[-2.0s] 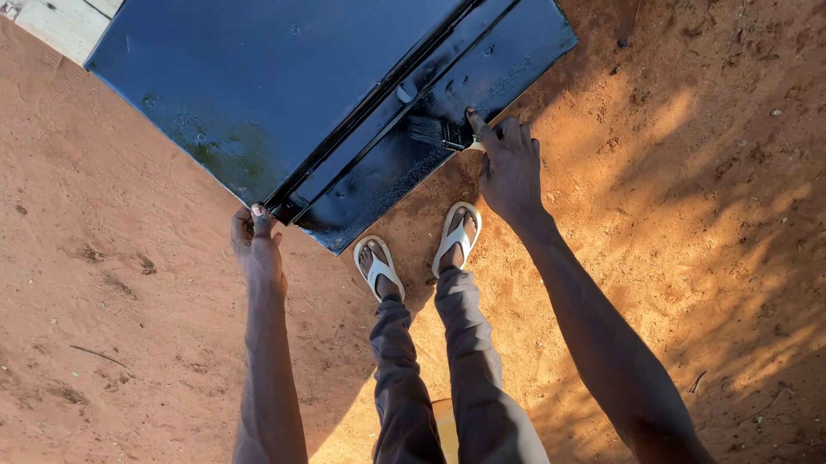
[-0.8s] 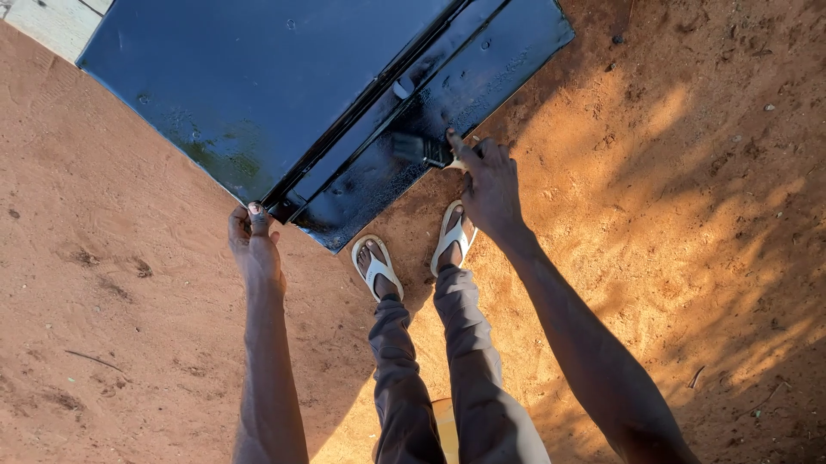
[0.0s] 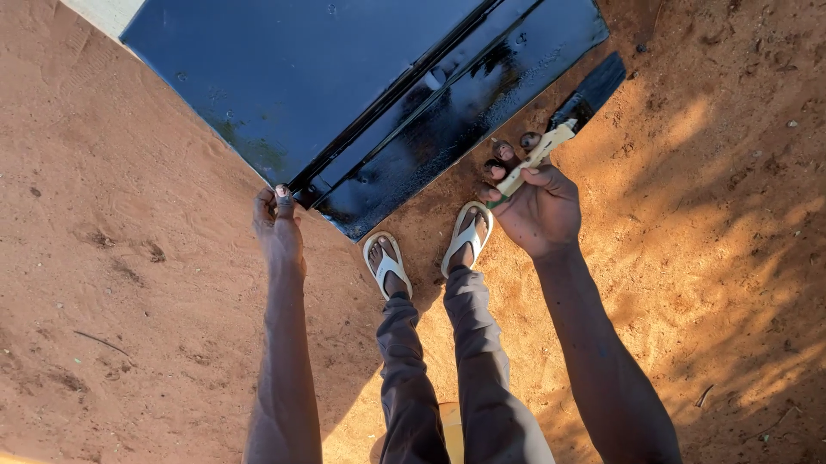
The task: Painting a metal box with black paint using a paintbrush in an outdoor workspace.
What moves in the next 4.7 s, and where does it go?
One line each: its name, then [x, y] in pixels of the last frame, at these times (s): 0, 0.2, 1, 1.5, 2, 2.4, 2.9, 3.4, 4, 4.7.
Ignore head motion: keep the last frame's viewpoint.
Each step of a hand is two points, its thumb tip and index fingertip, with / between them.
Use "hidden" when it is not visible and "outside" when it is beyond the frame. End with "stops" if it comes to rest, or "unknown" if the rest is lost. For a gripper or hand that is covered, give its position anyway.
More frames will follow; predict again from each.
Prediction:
black metal box with hinged lid: [361, 84] [367, 81] [380, 38] [369, 38] [370, 42] [373, 34] [374, 21] outside [384, 30] [392, 38]
paintbrush with wooden handle: [558, 135] [553, 136] [481, 182] [505, 183] [528, 198] [524, 185] [430, 131] [320, 80] [287, 72] outside
left hand: [281, 191]/[282, 189] [282, 187]/[282, 186] [294, 189]/[292, 186] [292, 195]/[277, 189] [305, 191]/[274, 189] [303, 187]/[281, 182] [312, 188]/[280, 178] [274, 170]/[201, 114] [291, 188]/[261, 150] [292, 191]/[277, 169]
right hand: [519, 172]/[521, 143] [518, 177]/[508, 151] [491, 222]/[486, 192] [522, 220]/[513, 193] [539, 235]/[531, 210] [538, 223]/[527, 199] [439, 176]/[435, 157] [319, 123]/[325, 113] [309, 97]/[312, 72] outside

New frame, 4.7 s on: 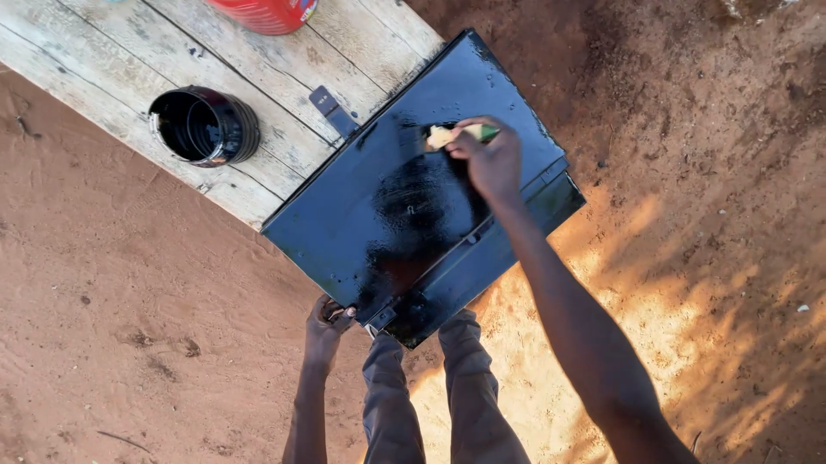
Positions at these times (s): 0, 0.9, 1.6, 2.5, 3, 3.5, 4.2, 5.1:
paintbrush with wooden handle: [445, 135] [504, 135] [489, 134] [562, 113] [305, 313] [530, 169] [577, 148] [516, 211]
left hand: [353, 311]/[337, 290] [351, 308]/[336, 288] [353, 307]/[338, 287] [357, 305]/[342, 286] [335, 290]/[343, 279] [330, 287]/[346, 289] [325, 290]/[343, 284] [321, 294]/[339, 284]
right hand: [452, 138]/[452, 129] [511, 144]/[512, 133] [509, 145]/[502, 135] [561, 127]/[561, 116] [322, 311]/[319, 303] [532, 179]/[532, 174] [569, 166]/[575, 153] [516, 243]/[519, 234]

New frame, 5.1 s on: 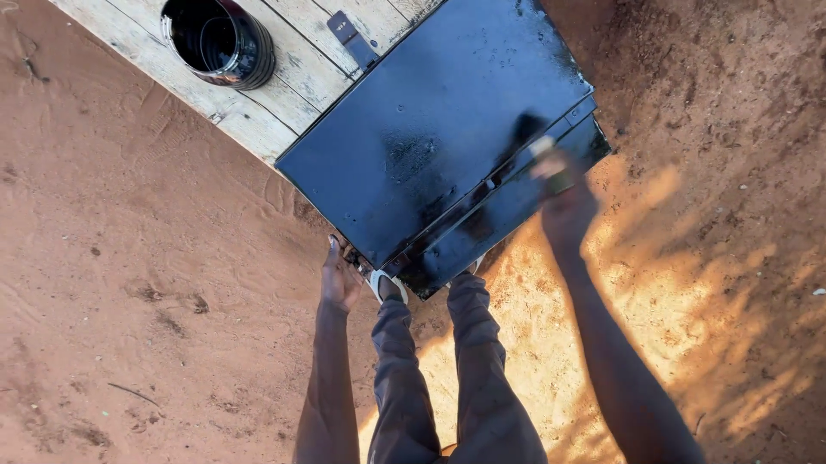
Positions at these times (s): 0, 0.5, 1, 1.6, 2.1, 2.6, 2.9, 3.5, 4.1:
black metal box with hinged lid: [441, 139] [442, 137] [443, 121] [437, 138] [448, 127] [442, 138] [438, 125] [437, 124] [424, 130]
paintbrush with wooden handle: [542, 148] [476, 188] [385, 195] [673, 38] [318, 210] outside [277, 240] [451, 36] [312, 198]
left hand: [335, 240]/[353, 232] [334, 243]/[350, 235] [320, 243]/[341, 237] [312, 246]/[351, 233] [325, 247]/[346, 242] [326, 245]/[349, 250] [317, 238]/[348, 229] [314, 230]/[353, 227] [293, 221]/[344, 226]
right hand: [540, 183]/[544, 172] [505, 187]/[501, 176] [402, 205]/[401, 193] [672, 45]/[683, 26] [344, 204]/[331, 193] [553, 3]/outside [288, 229]/[286, 223] [483, 58]/[494, 44] [336, 211]/[322, 207]

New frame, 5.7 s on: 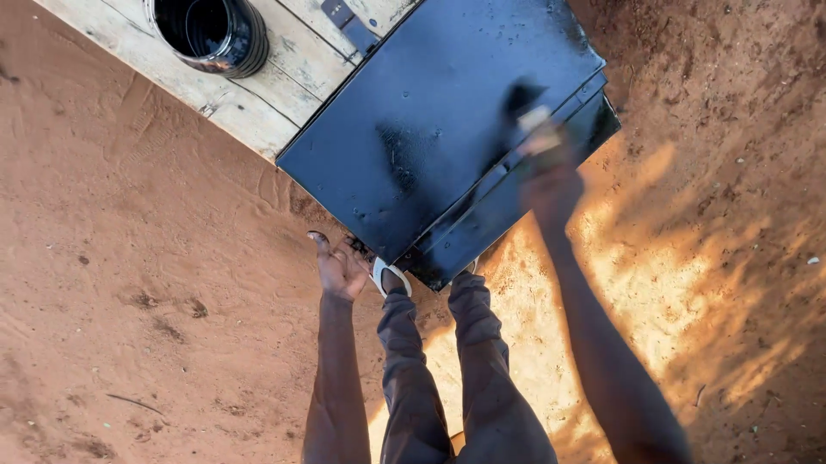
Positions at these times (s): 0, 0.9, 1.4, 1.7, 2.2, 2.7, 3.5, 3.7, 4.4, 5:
paintbrush with wooden handle: [534, 122] [360, 206] outside outside outside [624, 58] [474, 229] [630, 115] [386, 323] [415, 317]
left hand: [317, 235]/[354, 228] [310, 238]/[345, 230] [295, 226]/[336, 220] [291, 225]/[338, 218] [295, 219]/[338, 211] [297, 217]/[342, 206] [310, 216]/[347, 226] [312, 222]/[345, 222] [311, 223]/[340, 223] [302, 218]/[327, 217]
right hand: [532, 167]/[534, 172] [370, 220]/[360, 204] outside outside outside [669, 57]/[661, 58] [496, 225]/[487, 214] [660, 128]/[655, 114] [388, 338]/[384, 323] [427, 342]/[425, 320]

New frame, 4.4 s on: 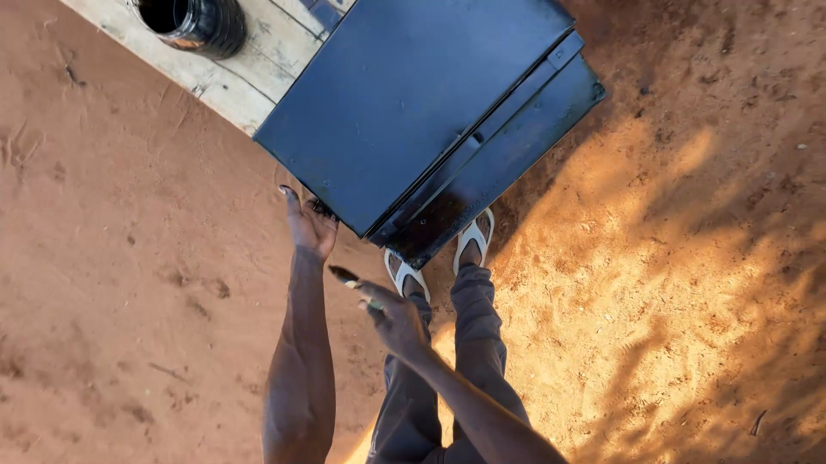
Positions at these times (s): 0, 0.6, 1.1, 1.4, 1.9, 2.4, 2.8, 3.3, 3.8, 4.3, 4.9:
black metal box with hinged lid: [429, 110] [426, 109] [431, 106] [432, 102] [430, 105] [426, 101] [425, 100] [422, 98] [429, 118] [462, 185] [499, 236]
paintbrush with wooden handle: [357, 286] [398, 289] [473, 249] [498, 250] [526, 229] [631, 120] outside outside outside [652, 19] outside
left hand: [286, 184]/[317, 187] [285, 184]/[312, 186] [290, 178]/[321, 179] [297, 185]/[326, 182] [295, 184]/[326, 182] [292, 191]/[324, 190] [302, 199]/[332, 195] [301, 202]/[327, 203] [314, 221]/[330, 207] [309, 286]/[326, 257] [319, 304]/[314, 280]
right hand: [360, 302]/[355, 286] [408, 315]/[407, 292] [495, 266]/[493, 249] [525, 266]/[521, 253] [571, 247]/[555, 236] [612, 165]/[608, 155] [587, 31]/[578, 34] outside outside [647, 57]/[629, 33] outside/[810, 73]

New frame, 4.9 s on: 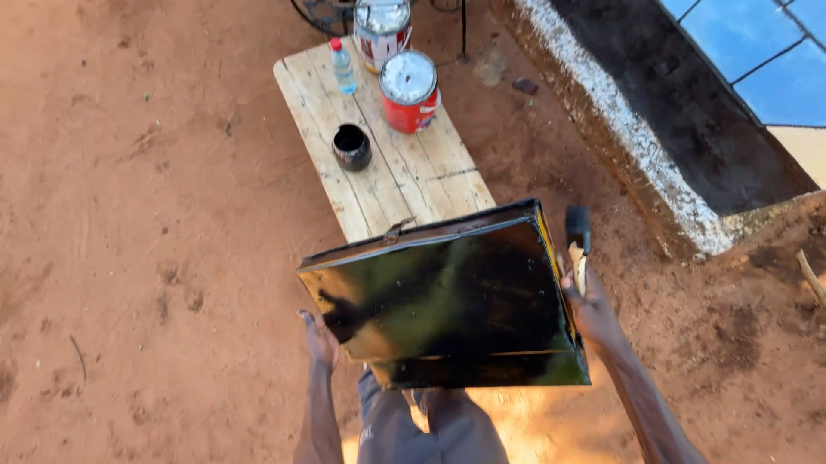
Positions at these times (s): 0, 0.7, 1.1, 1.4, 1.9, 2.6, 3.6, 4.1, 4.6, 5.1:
black metal box with hinged lid: [441, 299] [478, 264] [452, 209] [441, 187] [445, 156] [414, 174] [406, 151] [399, 144] stops
paintbrush with wooden handle: [578, 253] [470, 209] [417, 169] [388, 136] [382, 134] [345, 155] [384, 165] [336, 96] [307, 75] [341, 145]
left hand: [317, 305]/[320, 292] [243, 243]/[278, 225] [344, 160]/[339, 161] [322, 133]/[309, 134] [326, 114]/[327, 116] [309, 118]/[307, 123] [322, 72]/[331, 91] [335, 71]/[335, 86] [333, 91]/[329, 103] [357, 86]/[352, 101]
right hand: [566, 273]/[565, 273] [479, 232]/[483, 223] [433, 195]/[436, 172] [407, 162]/[407, 139] [403, 164]/[403, 139] [353, 175]/[360, 160] [357, 172]/[378, 178] [304, 104]/[321, 110] [293, 75]/[306, 80] [338, 147]/[343, 150]

